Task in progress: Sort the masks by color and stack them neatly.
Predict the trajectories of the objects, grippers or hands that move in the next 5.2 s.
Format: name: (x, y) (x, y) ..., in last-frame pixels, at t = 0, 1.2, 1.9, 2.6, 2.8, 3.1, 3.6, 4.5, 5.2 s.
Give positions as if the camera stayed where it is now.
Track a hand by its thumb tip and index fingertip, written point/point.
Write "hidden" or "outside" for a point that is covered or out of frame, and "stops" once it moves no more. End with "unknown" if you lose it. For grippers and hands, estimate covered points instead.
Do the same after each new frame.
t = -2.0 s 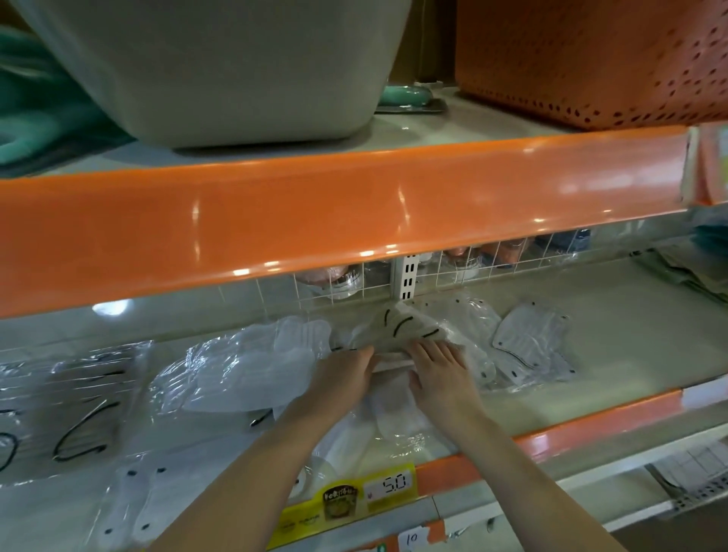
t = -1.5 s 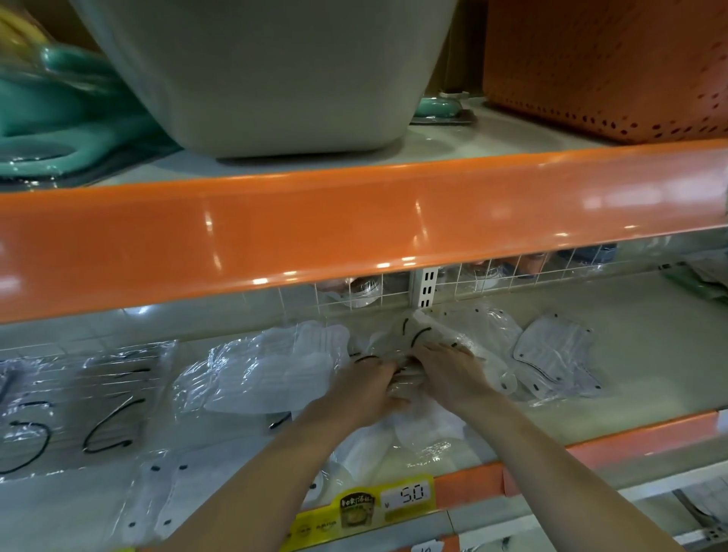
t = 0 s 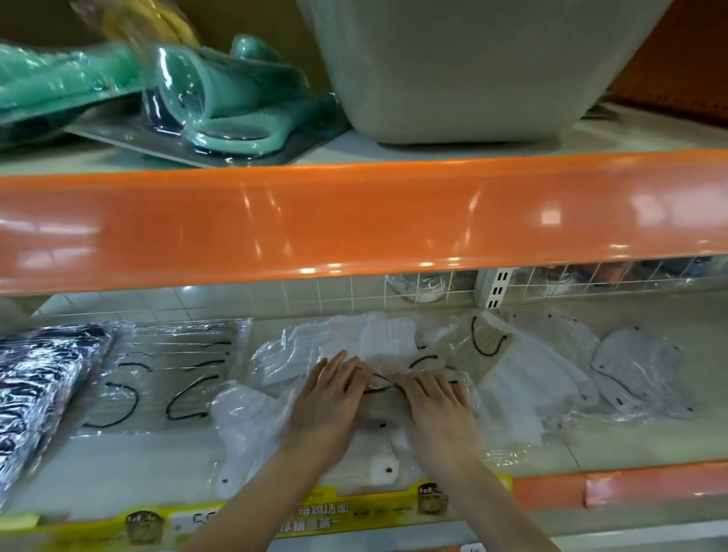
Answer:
wrapped gray mask with black loops: (384, 398) (336, 424) (163, 403) (170, 411) (164, 403) (155, 404) stops
wrapped white mask: (250, 427) (250, 427) hidden hidden hidden (265, 414) (304, 423) (347, 348) (350, 359)
left hand: (341, 434)/(363, 375) (310, 452)/(307, 423) (117, 397)/(136, 386) (141, 437)/(162, 415) (158, 437)/(162, 411) (172, 435)/(186, 412) (218, 423)/(226, 408) (371, 402)/(360, 372) (314, 401)/(335, 402)
right hand: (412, 412)/(402, 390) (357, 424)/(360, 409) (159, 440)/(179, 396) (182, 413)/(188, 370) (191, 427)/(228, 372) (211, 430)/(245, 375) (291, 392)/(292, 358) (385, 354)/(382, 339) (376, 428)/(379, 382)

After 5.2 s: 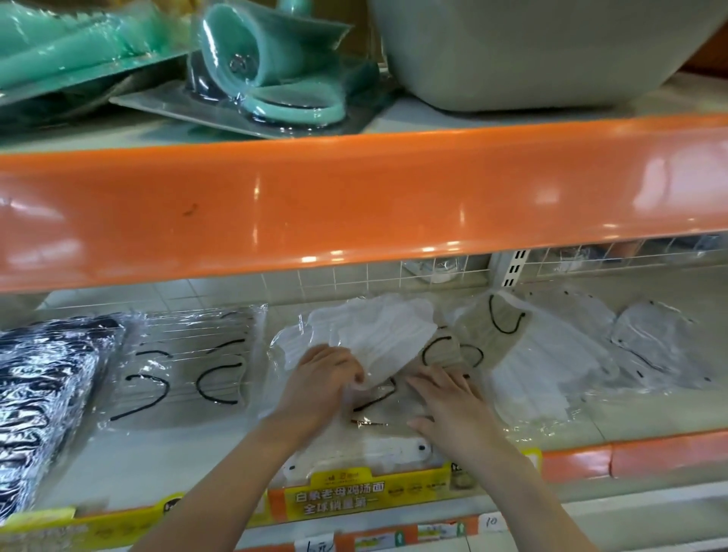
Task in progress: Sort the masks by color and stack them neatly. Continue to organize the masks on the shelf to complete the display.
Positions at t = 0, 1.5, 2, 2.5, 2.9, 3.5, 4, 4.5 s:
wrapped gray mask with black loops: (400, 401) (239, 378) (191, 400) (184, 401) (184, 397) (173, 400) stops
wrapped gray mask with black loops: hidden (422, 403) (422, 403) (422, 403) (422, 403) (422, 403) (410, 409) (405, 412)
left hand: (339, 385)/(359, 385) (194, 370)/(200, 368) (148, 408)/(156, 404) (155, 423)/(156, 419) (148, 420)/(150, 414) (284, 415)/(305, 408) (380, 428)/(381, 406) (377, 425)/(378, 407)
right hand: (403, 409)/(403, 364) (278, 385)/(263, 380) (220, 412)/(199, 406) (189, 417)/(196, 413) (188, 429)/(193, 425) (329, 404)/(327, 392) (398, 433)/(414, 387) (417, 422)/(418, 402)

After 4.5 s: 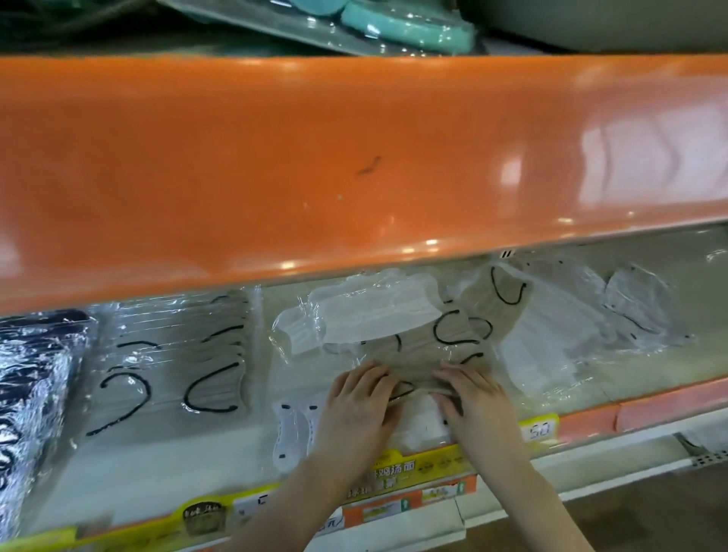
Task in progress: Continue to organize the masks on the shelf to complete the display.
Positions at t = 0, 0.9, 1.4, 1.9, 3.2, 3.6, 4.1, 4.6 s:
wrapped gray mask with black loops: (421, 389) (394, 369) (226, 375) (158, 418) (160, 401) stops
left hand: (398, 405)/(394, 387) (361, 383)/(377, 376) (191, 380)/(202, 384) (132, 434)/(154, 419) (178, 423)/(178, 411) (197, 416)/(189, 411) (351, 404)/(351, 400) (402, 409)/(390, 405)
right hand: (434, 398)/(433, 378) (420, 392)/(407, 387) (294, 404)/(258, 380) (205, 431)/(184, 421) (202, 421)/(207, 406) (211, 408)/(205, 382) (379, 396)/(368, 372) (418, 416)/(419, 365)

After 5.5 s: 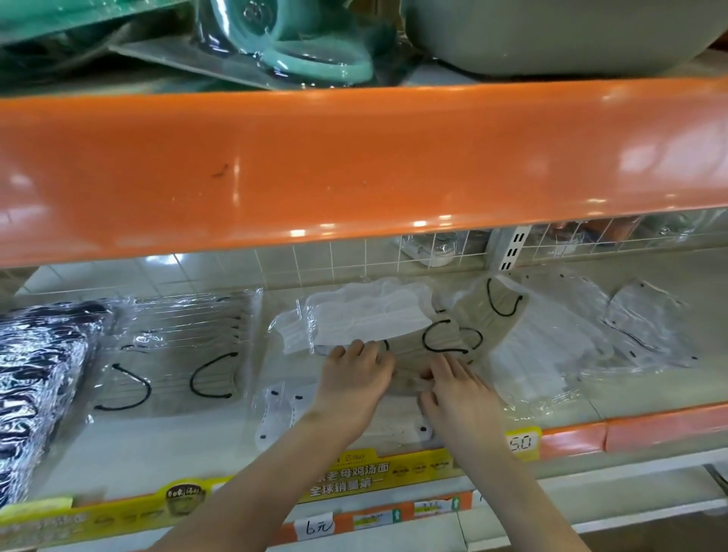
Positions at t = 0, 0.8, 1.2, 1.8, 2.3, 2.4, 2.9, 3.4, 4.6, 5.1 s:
wrapped gray mask with black loops: (409, 379) (256, 365) (186, 365) (177, 396) (175, 388) stops
wrapped gray mask with black loops: hidden (409, 350) (409, 350) (409, 350) (409, 350) (409, 350) (409, 350) (409, 350) (416, 358) (411, 367)
left hand: (345, 420)/(368, 383) (219, 374)/(228, 359) (156, 360)/(162, 361) (136, 428)/(165, 405) (163, 426)/(175, 413) (161, 424)/(172, 415) (269, 395)/(277, 394) (388, 406)/(391, 378) (413, 380)/(404, 383) (404, 367)/(394, 370)
right hand: (434, 408)/(432, 387) (290, 371)/(271, 357) (222, 366)/(204, 364) (198, 424)/(187, 406) (192, 436)/(181, 410) (188, 431)/(181, 408) (317, 385)/(315, 377) (421, 399)/(418, 372) (432, 381)/(435, 384) (430, 394)/(428, 380)

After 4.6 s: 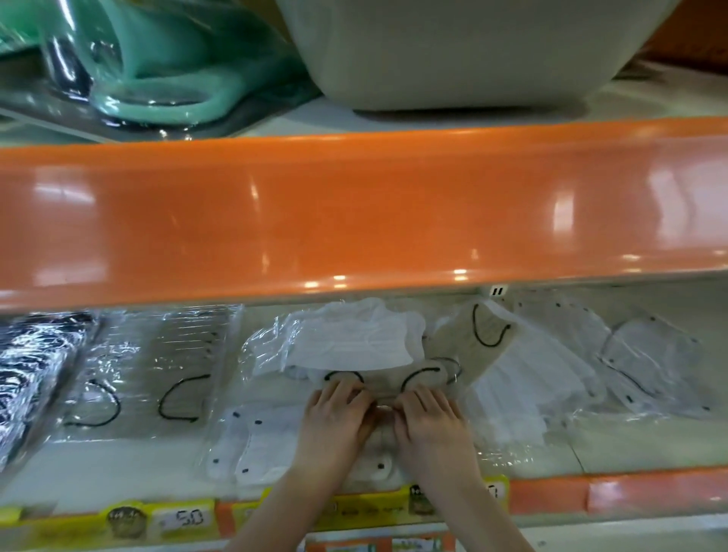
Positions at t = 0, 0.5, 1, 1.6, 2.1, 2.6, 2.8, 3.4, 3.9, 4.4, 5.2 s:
wrapped gray mask with black loops: (384, 387) (375, 398) (269, 399) (139, 408) (131, 414) (128, 405) stops
wrapped gray mask with black loops: hidden (416, 378) (416, 378) (416, 378) (416, 378) (416, 378) (416, 378) (416, 378) (416, 378) (416, 378) (388, 386)
wrapped white mask: hidden hidden (394, 377) (394, 377) (394, 377) (394, 377) (394, 377) (394, 377) (394, 377) (388, 356) hidden
left hand: (377, 411)/(370, 413) (362, 398)/(355, 400) (239, 388)/(239, 388) (103, 432)/(120, 411) (91, 449)/(100, 448) (103, 441)/(115, 432) (102, 440)/(119, 432) (242, 392)/(258, 379) (352, 425)/(360, 392) (368, 362)/(374, 337) (327, 353)/(350, 331)
right hand: (399, 413)/(401, 417) (396, 428)/(393, 412) (303, 422)/(285, 410) (173, 452)/(144, 420) (156, 439)/(144, 436) (131, 439)/(142, 445) (133, 441)/(141, 445) (281, 411)/(279, 404) (388, 423)/(417, 391) (398, 383)/(403, 350) (403, 394)/(428, 347)

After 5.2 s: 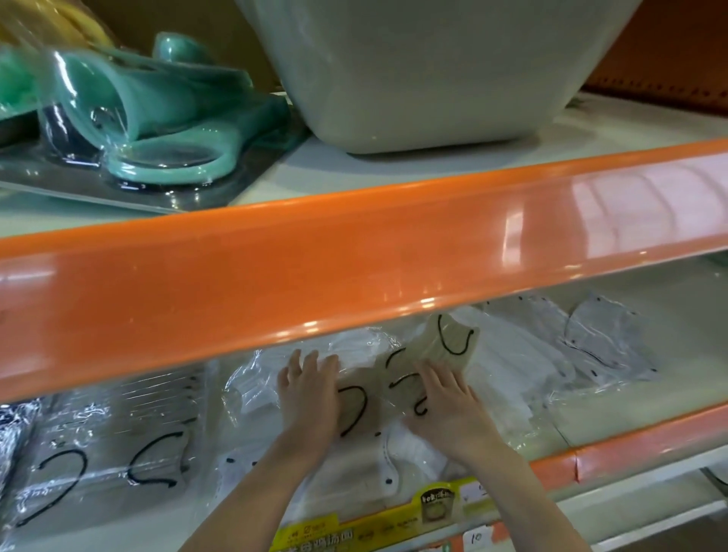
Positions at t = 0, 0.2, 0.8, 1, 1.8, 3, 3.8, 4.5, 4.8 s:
wrapped gray mask with black loops: (381, 401) (387, 404) (388, 381) (385, 389) (305, 425) (116, 491) (105, 484) stops
wrapped gray mask with black loops: (440, 347) (435, 355) (448, 361) (451, 361) (416, 365) stops
left hand: (317, 378)/(336, 352) (361, 383)/(370, 351) (378, 412)/(368, 390) (391, 434)/(375, 398) (257, 447)/(273, 425) (81, 513)/(85, 503) (107, 518)/(108, 510) (264, 450)/(275, 438) (336, 454)/(341, 428)
right hand: (399, 405)/(414, 355) (399, 417)/(409, 373) (438, 387)/(444, 350) (435, 378)/(439, 350) (339, 429)/(328, 425) (150, 519)/(131, 503) (122, 500)/(126, 498) (330, 434)/(323, 424) (381, 437)/(395, 385)

